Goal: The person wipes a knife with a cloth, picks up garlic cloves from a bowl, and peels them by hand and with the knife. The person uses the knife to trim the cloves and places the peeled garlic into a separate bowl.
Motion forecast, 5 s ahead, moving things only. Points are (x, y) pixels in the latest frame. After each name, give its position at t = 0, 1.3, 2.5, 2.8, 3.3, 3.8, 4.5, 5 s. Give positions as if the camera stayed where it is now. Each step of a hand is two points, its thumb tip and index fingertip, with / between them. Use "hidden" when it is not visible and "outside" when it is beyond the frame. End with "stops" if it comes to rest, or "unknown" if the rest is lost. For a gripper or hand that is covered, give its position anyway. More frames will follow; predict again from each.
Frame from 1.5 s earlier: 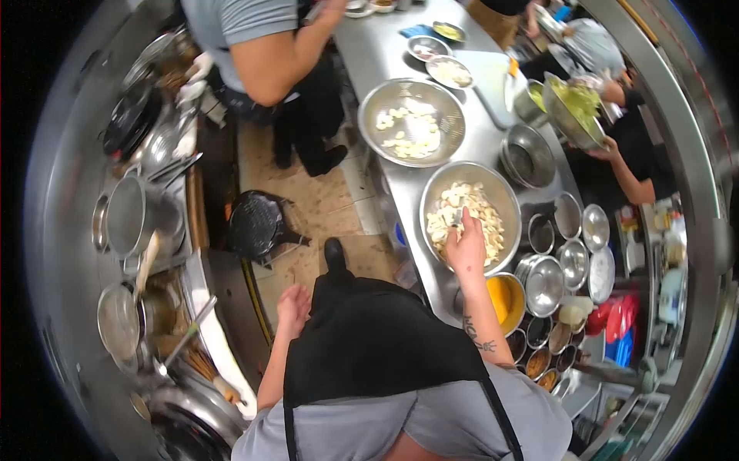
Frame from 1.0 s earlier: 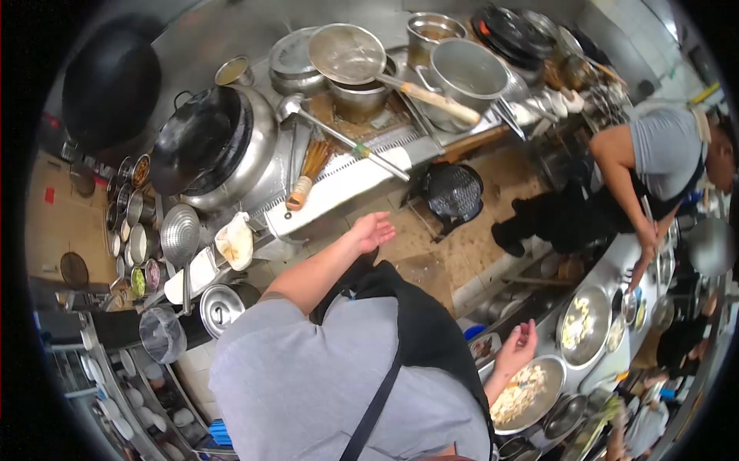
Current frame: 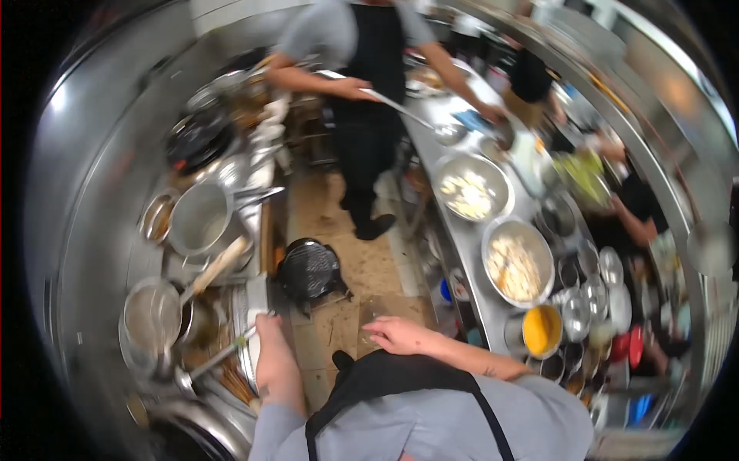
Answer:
small knife with yellow handle: (502, 274) (502, 274) hidden hidden (527, 264) (533, 277) (538, 274) (535, 265)
long metal ladle: (222, 355) (106, 351) hidden hidden hidden hidden hidden hidden
left hand: (262, 308)/(264, 307) (118, 353)/(116, 353) (315, 359)/(313, 364) (437, 260)/(431, 263) (503, 255)/(514, 246) (508, 263)/(512, 256) (507, 265)/(508, 263) (517, 258)/(513, 262)
right hand: (374, 337)/(367, 328) (371, 333)/(365, 325) (510, 274)/(512, 272) (508, 279)/(507, 278) (523, 282)/(528, 278) (519, 278)/(524, 275) (534, 274)/(529, 276) (524, 283)/(527, 279)

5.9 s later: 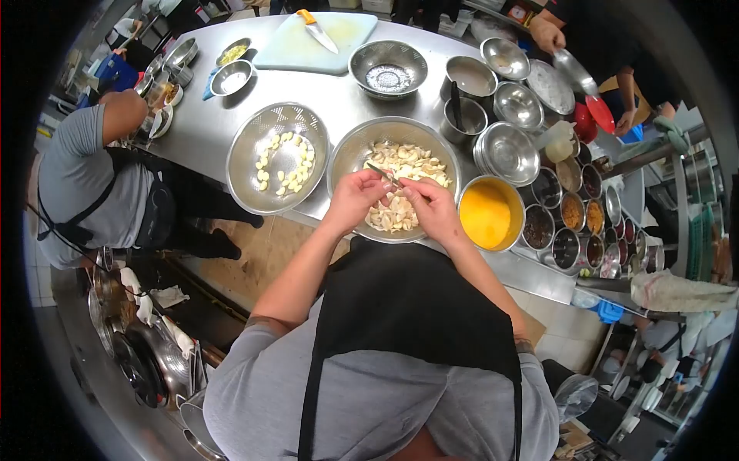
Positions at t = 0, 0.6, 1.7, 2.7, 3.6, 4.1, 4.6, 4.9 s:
small knife with yellow handle: (389, 179) (384, 186) (401, 183) (397, 186) (384, 194) (383, 184) (397, 189) (401, 183)
garlic clove: (386, 184) (383, 191) (399, 192) (380, 187) (377, 186) (384, 190) (386, 183) (390, 183)
left hand: (388, 185)/(392, 179) (389, 195)/(394, 193) (394, 200)/(398, 190) (383, 197)/(386, 181) (375, 192)/(376, 178) (380, 194)/(381, 182) (382, 190)/(382, 179) (386, 190)/(384, 180)
right hand: (404, 195)/(402, 182) (396, 201)/(389, 183) (410, 191)/(404, 195) (403, 190)/(399, 201) (388, 205)/(384, 178) (398, 201)/(391, 185) (403, 195)/(392, 185) (403, 196)/(395, 180)

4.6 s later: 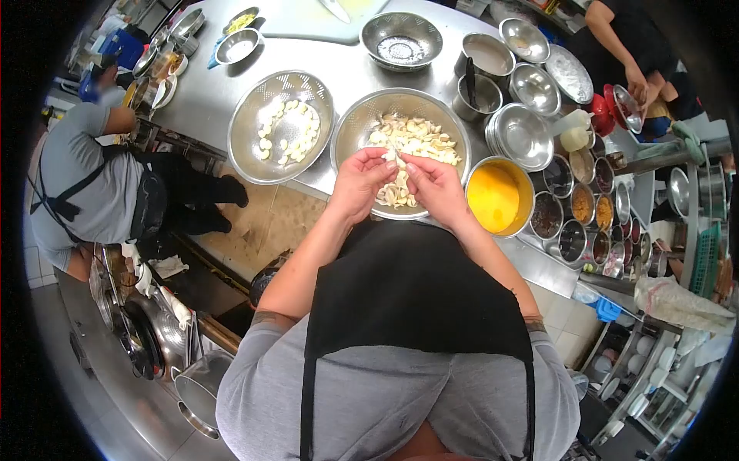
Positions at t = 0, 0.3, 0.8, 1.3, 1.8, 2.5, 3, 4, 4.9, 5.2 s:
small knife with yellow handle: (403, 163) (408, 157) (446, 147) (442, 142) (421, 151) (415, 151) (413, 152) (417, 151) (417, 161) (416, 159)
garlic clove: (391, 156) (396, 156) (363, 142) hidden hidden hidden hidden hidden hidden hidden
garlic clove: hidden hidden hidden hidden (397, 158) (401, 150) (410, 159) stops
left hand: (388, 163)/(388, 151) (392, 163)/(389, 153) (361, 146)/(366, 138) (407, 164)/(404, 156) (394, 161)/(401, 149) (399, 157)/(399, 147) (410, 164)/(403, 156) stops
right hand: (409, 169)/(399, 158) (409, 170)/(401, 153) (446, 150)/(438, 140) (445, 161)/(442, 144) (429, 169)/(423, 156) (422, 171)/(419, 154) (420, 169)/(424, 147) (427, 167)/(416, 158) (420, 169)/(412, 161) (421, 165)/(414, 162)

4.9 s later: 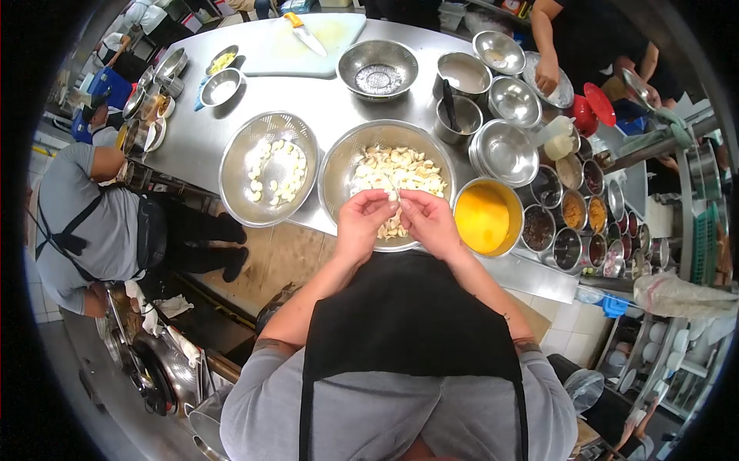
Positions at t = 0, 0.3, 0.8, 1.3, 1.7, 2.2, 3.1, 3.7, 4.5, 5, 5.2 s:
small knife with yellow handle: (400, 196) (398, 194) (401, 193) (404, 193) (397, 190) (381, 193) (383, 192) (385, 192) (384, 200) (386, 194) (389, 189)
garlic clove: (394, 197) (394, 198) (391, 198) (386, 195) (385, 195) (386, 199) (388, 202) (388, 200) (383, 207) (384, 200) (387, 201)
left hand: (393, 206)/(387, 196) (395, 205)/(390, 194) (380, 199)/(387, 190) (381, 202)/(388, 193) (379, 200)/(384, 193) (390, 203)/(395, 195) (390, 203)/(395, 195) (381, 203)/(388, 191) (374, 195)/(377, 191) (377, 197)/(380, 196) (379, 199)/(382, 195)

